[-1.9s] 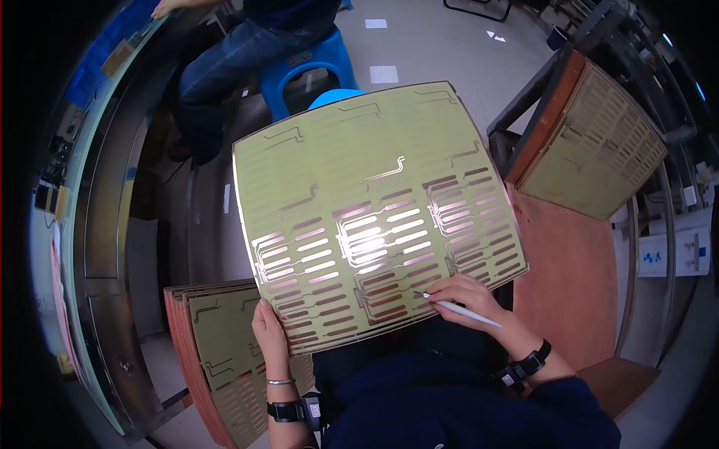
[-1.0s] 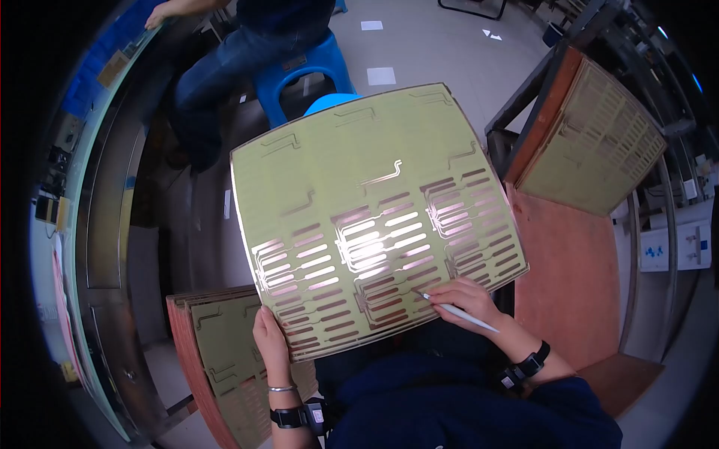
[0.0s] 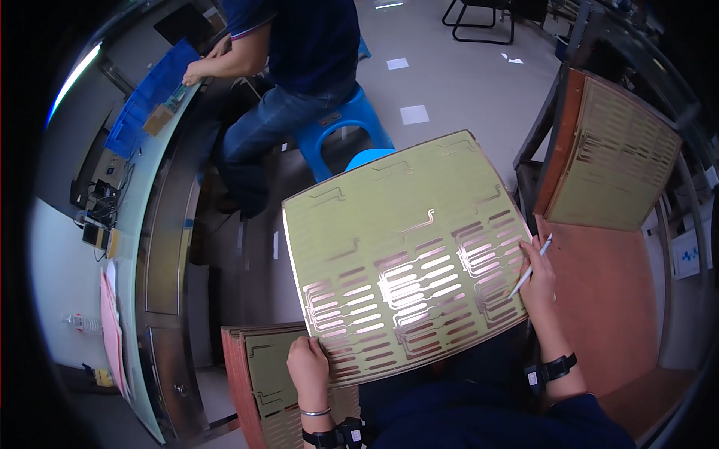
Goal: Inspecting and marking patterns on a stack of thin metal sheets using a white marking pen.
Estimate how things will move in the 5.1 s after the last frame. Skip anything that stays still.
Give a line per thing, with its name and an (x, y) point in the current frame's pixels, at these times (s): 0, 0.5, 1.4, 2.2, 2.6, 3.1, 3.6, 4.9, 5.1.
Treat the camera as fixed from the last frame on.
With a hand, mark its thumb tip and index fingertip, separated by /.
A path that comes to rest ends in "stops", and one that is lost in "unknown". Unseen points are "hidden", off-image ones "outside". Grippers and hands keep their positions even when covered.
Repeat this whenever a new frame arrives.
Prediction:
white pen-shaped tool: (530, 268) (551, 265) (575, 285) (377, 278) (381, 308) (380, 306) (379, 306) (384, 295) (408, 260)
green sheet with copper patterns: (411, 258) (407, 261) (437, 277) (428, 275) (411, 270) (404, 270) (405, 271) (419, 269) (427, 272)
left hand: (312, 338)/(311, 345) (308, 335)/(320, 343) (324, 348)/(332, 360) (343, 345)/(348, 347) stops
right hand: (528, 259)/(525, 243) (546, 248)/(542, 238) (569, 268)/(564, 268) (372, 288)/(359, 269) (369, 311)/(352, 302) (370, 302)/(359, 296) (369, 300)/(358, 295) (370, 291)/(361, 286) (391, 257)/(385, 250)

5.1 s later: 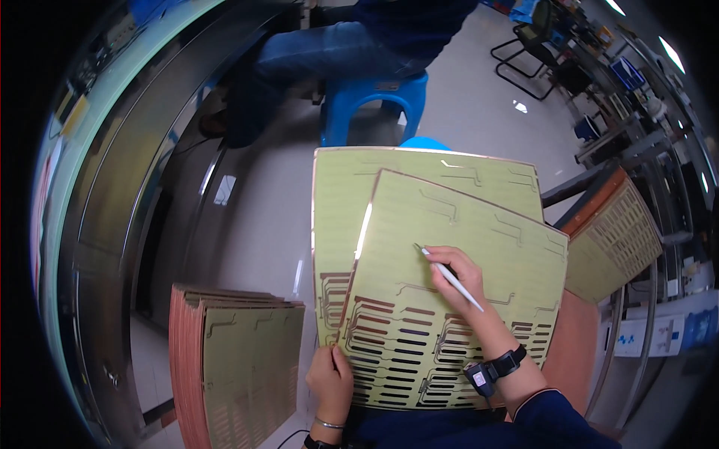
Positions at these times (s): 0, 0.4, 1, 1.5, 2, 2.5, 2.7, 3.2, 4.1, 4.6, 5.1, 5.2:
white pen-shaped tool: (451, 278) (457, 275) (456, 271) (373, 346) (454, 242) (457, 241) (456, 246) (446, 230) (554, 312) (584, 323) (585, 320) (574, 314)
green sheet with copper patterns: (455, 294) (458, 300) (454, 303) (449, 303) (448, 303) (448, 304) (447, 304) (448, 303) (457, 298) (474, 295) (481, 300) (471, 303)
left hand: (338, 349)/(338, 356) (334, 350)/(335, 358) (330, 348)/(329, 359) (326, 348)/(324, 359) (326, 347)/(326, 359) (327, 349)/(326, 360) (327, 349)/(326, 359) (324, 348)/(324, 359) (311, 345)/(310, 360) (308, 335)/(305, 347) (316, 274)/(328, 286) (304, 280)/(322, 294)
right hand: (431, 270)/(429, 261) (439, 262)/(437, 253) (436, 262)/(436, 248) (354, 341)/(335, 327) (441, 233)/(442, 223) (444, 231)/(444, 221) (442, 235)/(442, 225) (435, 224)/(433, 204) (557, 296)/(561, 287) (586, 302)/(590, 289) (587, 301)/(590, 286) (576, 295)/(579, 282)

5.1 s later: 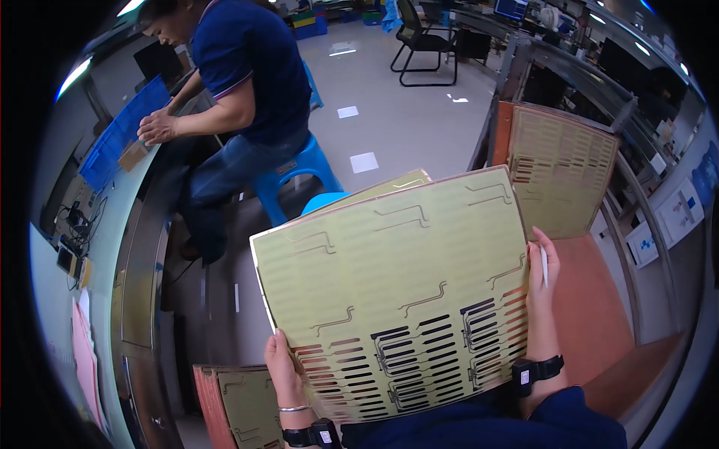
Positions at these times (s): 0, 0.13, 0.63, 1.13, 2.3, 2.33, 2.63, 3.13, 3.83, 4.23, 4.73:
white pen-shaped tool: (544, 265) (532, 265) (519, 266) (398, 265) (392, 267) (392, 266) (392, 266) (382, 259) stops
green sheet with copper patterns: (402, 301) (396, 307) (385, 322) stops
left hand: (276, 331)/(290, 336) (268, 336)/(286, 343) (262, 320)/(276, 335) (272, 327)/(282, 345) stops
right hand: (534, 246)/(532, 230) (522, 247)/(519, 233) (515, 244)/(511, 233) (375, 261)/(372, 252) (373, 262)/(367, 254) (373, 262)/(367, 254) (373, 261)/(368, 255) (367, 256)/(359, 246) (365, 255)/(357, 246) (362, 258)/(353, 249) (359, 256)/(350, 247)

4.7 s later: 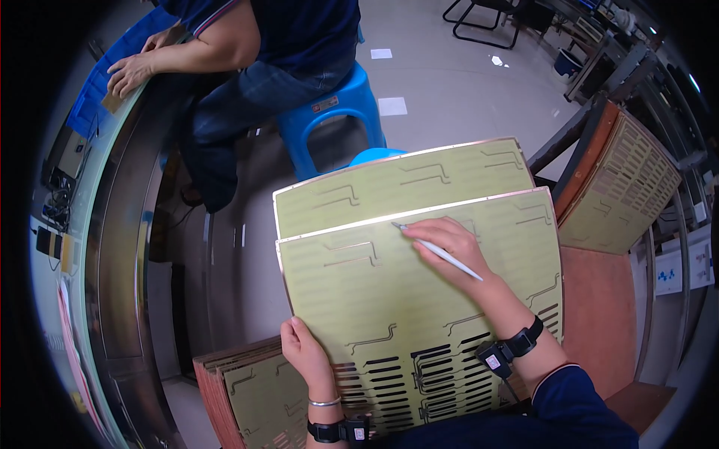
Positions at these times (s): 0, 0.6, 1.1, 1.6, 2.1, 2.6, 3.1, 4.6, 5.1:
white pen-shaped tool: (442, 253) (532, 222) (567, 244) (566, 268) (581, 275) (573, 285) (582, 290) (630, 260) (624, 264)
green sheet with copper patterns: (424, 322) (421, 308) (414, 306) (410, 303) (408, 298) (460, 301) (457, 304) (424, 298) (427, 302)
left hand: (293, 317)/(305, 334) (286, 318)/(300, 328) (278, 317)/(291, 324) (271, 316)/(284, 315) (265, 326)/(277, 317) (262, 328)/(275, 321) (270, 335)/(282, 328) (272, 396)/(273, 361) (273, 402)/(272, 366)
right hand: (418, 244)/(410, 232) (530, 206)/(534, 184) (558, 225)/(553, 213) (552, 250)/(558, 241) (570, 258)/(573, 251) (575, 265)/(571, 250) (575, 270)/(570, 258) (623, 236)/(627, 224) (613, 238)/(630, 225)

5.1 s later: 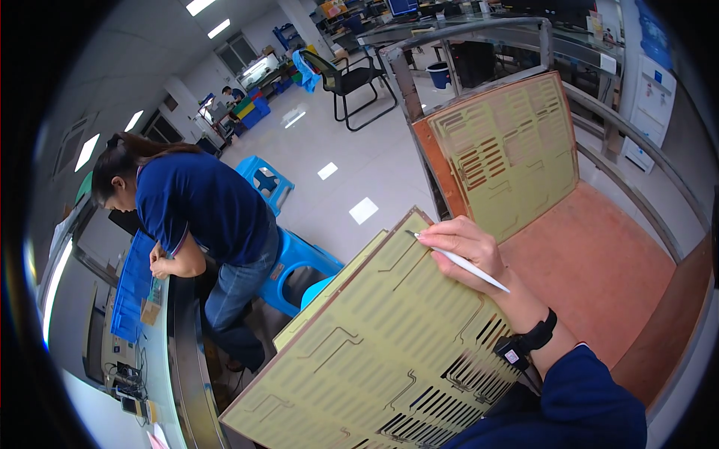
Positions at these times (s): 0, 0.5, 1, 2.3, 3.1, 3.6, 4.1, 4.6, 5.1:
white pen-shaped tool: (461, 262) (464, 257) (499, 288) (487, 199) (559, 261) (551, 272) (560, 283) (556, 290) (545, 310)
green sheet with copper patterns: (385, 368) (386, 368) (394, 363) (397, 363) (396, 355) (394, 360) (394, 359) (400, 344) (397, 365)
left hand: outside/(297, 441) outside/(301, 440) (305, 433)/(314, 423) outside/(265, 446) (341, 430)/(333, 415) (334, 426)/(339, 416) (335, 430)/(343, 423) (333, 432)/(339, 424) (333, 442)/(343, 436)
right hand: (435, 252)/(423, 238) (435, 246)/(427, 228) (478, 283)/(471, 284) (468, 216)/(457, 250) (540, 246)/(523, 240) (527, 276)/(523, 260) (531, 278)/(528, 263) (534, 278)/(527, 269) (530, 313)/(523, 316)

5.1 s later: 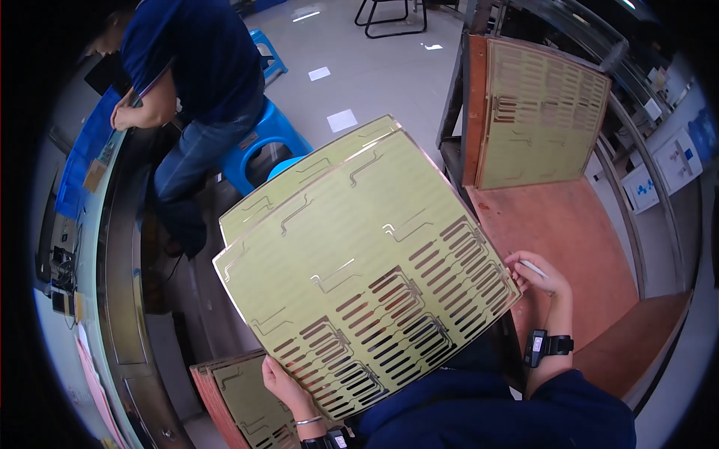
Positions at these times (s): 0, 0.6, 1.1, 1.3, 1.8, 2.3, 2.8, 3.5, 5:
white pen-shaped tool: (531, 267) (487, 270) (428, 335) (432, 327) (476, 278) (476, 272) (475, 268) (471, 255) (461, 253)
green sheet with copper patterns: (365, 274) (354, 285) (361, 277) (370, 264) (371, 267) (379, 266) (374, 268) (372, 267) (367, 267)
left hand: (267, 357)/(279, 351) (241, 351)/(250, 358) (320, 344)/(315, 327) (387, 346)/(385, 329) (390, 339)/(389, 346) (396, 342)/(400, 337) (392, 339)/(404, 327) stops
right hand: (516, 264)/(506, 265) (461, 274)/(447, 272) (404, 340)/(398, 330) (409, 336)/(406, 328) (449, 273)/(449, 269) (460, 264)/(463, 252) (459, 260)/(463, 251) (457, 246)/(455, 236) (446, 244)/(444, 236)

